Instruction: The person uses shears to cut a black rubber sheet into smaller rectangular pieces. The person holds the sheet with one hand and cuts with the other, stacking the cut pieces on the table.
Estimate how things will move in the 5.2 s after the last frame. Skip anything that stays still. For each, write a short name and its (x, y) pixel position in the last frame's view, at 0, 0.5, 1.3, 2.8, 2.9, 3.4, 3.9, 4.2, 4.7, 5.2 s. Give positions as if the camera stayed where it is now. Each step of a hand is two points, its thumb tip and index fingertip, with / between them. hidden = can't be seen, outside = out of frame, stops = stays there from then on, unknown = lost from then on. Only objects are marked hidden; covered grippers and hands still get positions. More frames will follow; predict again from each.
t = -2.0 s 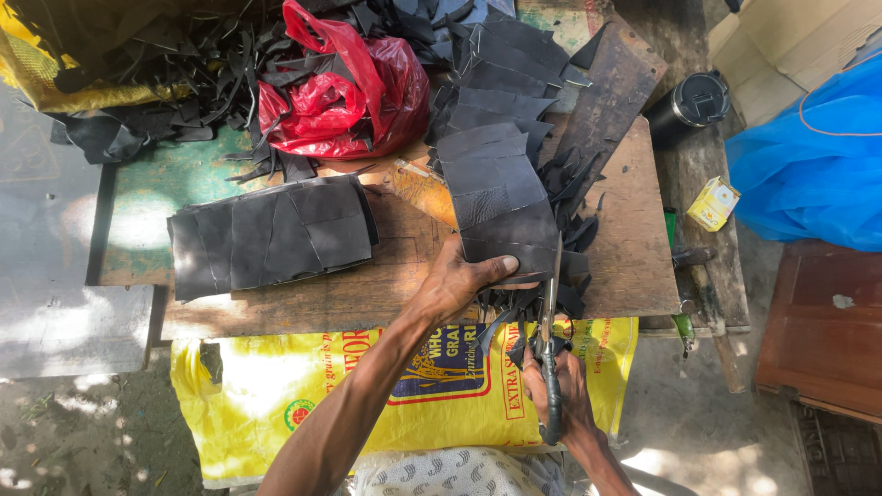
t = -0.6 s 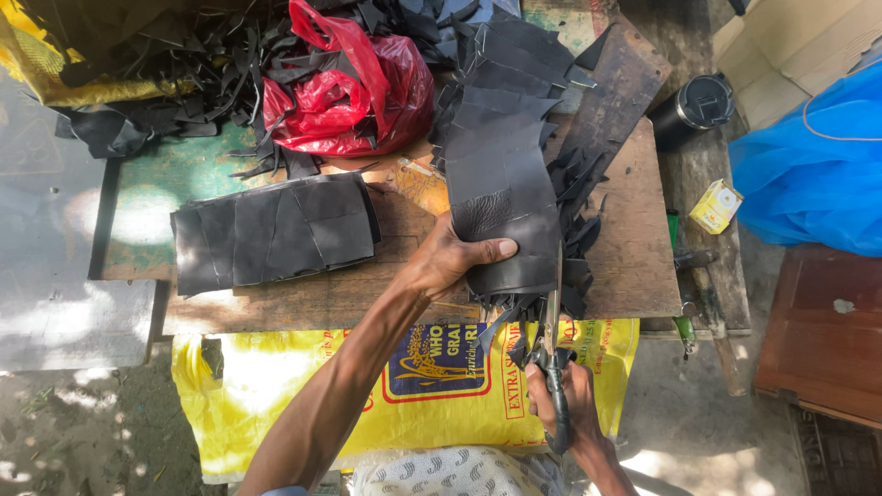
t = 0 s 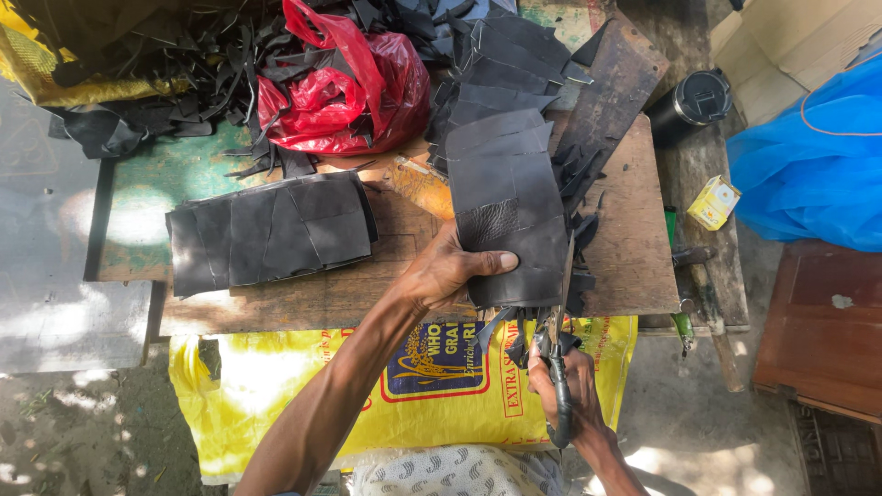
large black-handled shears: (555, 344) (554, 344) (547, 349) (554, 349) (553, 349) (563, 351) (562, 351) (564, 352) (594, 318) (587, 326)
black patchwork rubber sheet with textured patch: (507, 211) (506, 217) (496, 206) (513, 236) (510, 240) (517, 248) (516, 251) (517, 252) (512, 257) (503, 274)
left hand: (514, 262)/(523, 226) (511, 264)/(518, 227) (506, 249)/(508, 213) (513, 280)/(517, 241) (506, 267)/(516, 234) (513, 270)/(515, 235) (515, 274)/(517, 243) (514, 277)/(518, 247) (512, 281)/(514, 249) (501, 269)/(510, 240)
right hand: (532, 358)/(528, 361) (531, 364)/(532, 382) (525, 365)/(529, 383) (530, 357)/(534, 381) (530, 358)/(535, 378) (531, 361)/(536, 369) (536, 358)/(538, 370) (533, 357)/(534, 373) (567, 329)/(548, 342) (559, 351)/(547, 350)

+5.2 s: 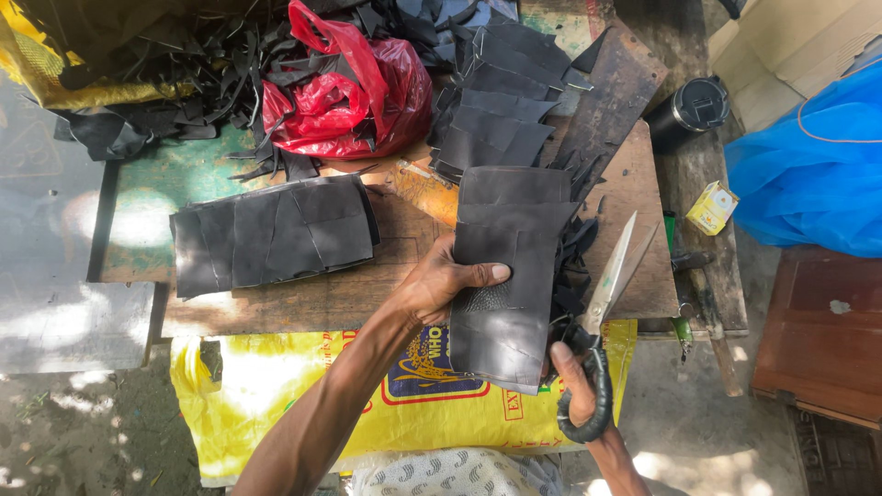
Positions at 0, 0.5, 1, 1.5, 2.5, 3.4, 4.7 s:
large black-handled shears: (588, 331) (563, 355) (565, 355) (565, 356) (563, 357) (562, 359) (572, 342)
black patchwork rubber sheet with textured patch: (506, 278) (516, 286) (519, 289) (520, 289) (518, 294) (518, 296) (523, 312)
left hand: (504, 273)/(513, 245) (514, 281)/(520, 257) (518, 288)/(522, 252) (517, 285)/(522, 252) (519, 287)/(521, 250) (518, 289)/(518, 271) (522, 282)/(524, 258)
right hand: (561, 356)/(548, 355) (532, 371)/(535, 368) (528, 374)/(533, 374) (537, 368)/(534, 370) (540, 367)/(537, 376) (527, 382)/(532, 384) (532, 369)/(533, 360)

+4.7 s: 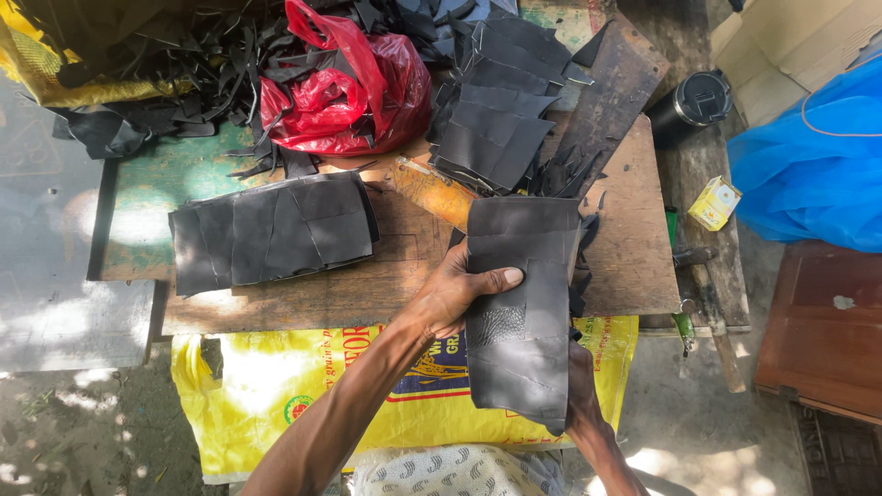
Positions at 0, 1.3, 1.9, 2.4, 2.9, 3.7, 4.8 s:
large black-handled shears: (571, 338) (565, 348) (566, 339) (565, 339) (562, 347) (562, 338) (557, 298)
black patchwork rubber sheet with textured patch: (520, 309) (513, 312) (511, 329) (510, 334) (507, 335) (499, 352) (269, 238)
left hand: (518, 279)/(520, 254) (510, 280)/(512, 261) (510, 273)/(514, 261) (510, 275)/(513, 255) (508, 276)/(511, 254) (506, 298)/(508, 274) (345, 339)/(333, 315)
right hand: (531, 365)/(532, 356) (526, 379)/(541, 369) (532, 363)/(535, 369) (522, 370)/(529, 358) (527, 369)/(533, 372) (566, 344)/(546, 346) (529, 318)/(534, 321)

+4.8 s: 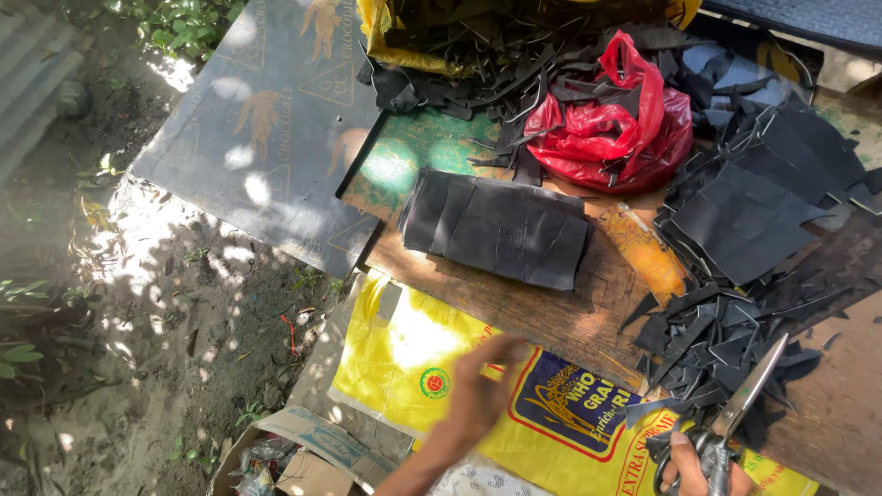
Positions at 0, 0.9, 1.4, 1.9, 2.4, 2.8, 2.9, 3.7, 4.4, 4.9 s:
large black-handled shears: (719, 438) (737, 462) (732, 459) (735, 461) (730, 449) (719, 442) (719, 444) (721, 451) (727, 457) (727, 458)
black patchwork rubber sheet with jagged edges: (744, 220) (772, 251) (815, 239) (725, 259) (711, 268) (725, 283) (730, 286) (711, 291) (716, 298) (712, 307)
left hand: (521, 357)/(524, 332) (717, 265)/(739, 213) (779, 256)/(779, 234) (764, 310)/(759, 312) (765, 316)/(747, 323) (789, 327)/(770, 319) (786, 332)/(770, 323) (762, 340)/(743, 356) (772, 352)/(758, 320) (774, 364)/(749, 326)
right hand: (675, 440)/(677, 445) (696, 466)/(685, 489) (692, 459)/(681, 483) (682, 457)/(677, 480) (675, 450)/(672, 450) (672, 446)/(679, 457) (672, 445)/(677, 459) (674, 457)/(681, 457) (686, 458)/(683, 480) (688, 465)/(683, 472)

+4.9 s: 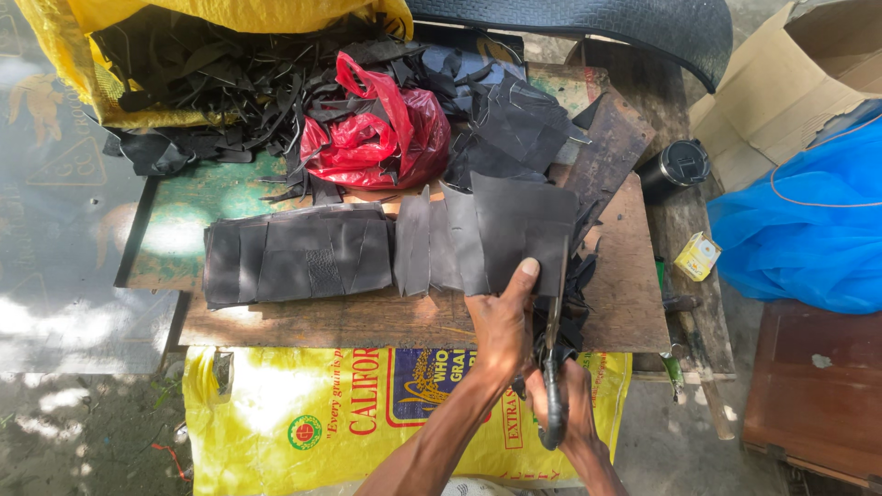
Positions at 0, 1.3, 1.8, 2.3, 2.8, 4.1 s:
large black-handled shears: (551, 347) (572, 344) (587, 343) (588, 358) (560, 373) (544, 371)
black patchwork rubber sheet with jagged edges: (487, 238) (511, 265) (522, 266) (498, 210) (491, 216) (508, 237)
left hand: (534, 264)/(515, 241) (552, 300)/(547, 300) (565, 311)/(562, 309) (490, 264)/(489, 254) (492, 272)/(486, 261) (523, 293)/(526, 291)
right hand: (529, 368)/(530, 375) (550, 346)/(548, 356) (558, 351)/(549, 358) (562, 362)/(560, 389) (525, 388)/(528, 399) (519, 383)/(525, 403)

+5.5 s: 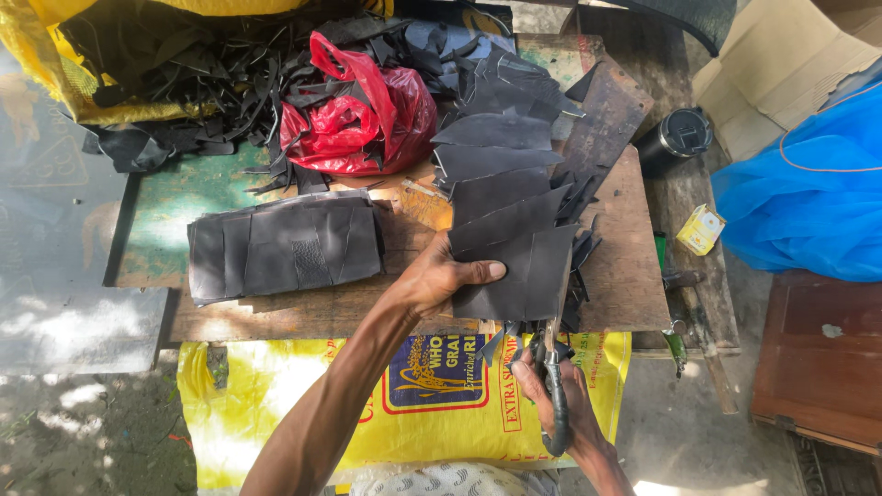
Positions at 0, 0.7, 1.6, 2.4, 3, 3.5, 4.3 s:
large black-handled shears: (550, 355) (546, 370) (546, 369) (553, 358) (551, 355) (646, 264) (624, 267)
black patchwork rubber sheet with jagged edges: (504, 225) (501, 232) (501, 257) (500, 269) (501, 277) (488, 289) (476, 277)
left hand: (501, 272)/(512, 236) (497, 282)/(507, 245) (492, 311)/(500, 274) (486, 293)/(492, 268) (485, 303)/(490, 273) (451, 305)/(486, 284) (437, 276)/(477, 258)
right hand: (519, 366)/(525, 375) (523, 380)/(526, 402) (520, 377)/(526, 402) (521, 380)/(533, 379) (526, 387)/(539, 380) (614, 299)/(595, 295) (579, 307)/(573, 295)

